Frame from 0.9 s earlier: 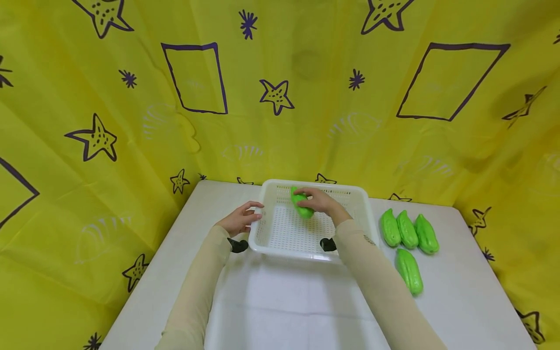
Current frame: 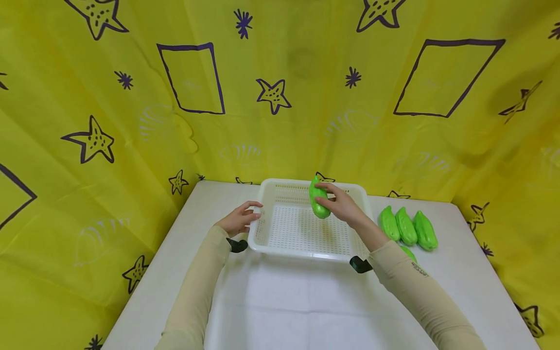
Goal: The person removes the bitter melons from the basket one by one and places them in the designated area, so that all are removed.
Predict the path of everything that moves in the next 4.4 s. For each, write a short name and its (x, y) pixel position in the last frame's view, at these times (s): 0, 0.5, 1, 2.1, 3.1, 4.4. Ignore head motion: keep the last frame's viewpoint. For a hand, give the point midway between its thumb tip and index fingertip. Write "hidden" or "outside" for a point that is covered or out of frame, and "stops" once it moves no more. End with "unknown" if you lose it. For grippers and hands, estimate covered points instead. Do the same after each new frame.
green bitter melon: (318, 198) (347, 206) (378, 219) (426, 256) (432, 269) (429, 270)
right hand: (320, 193) (351, 199) (384, 210) (431, 245) (434, 261) (431, 260)

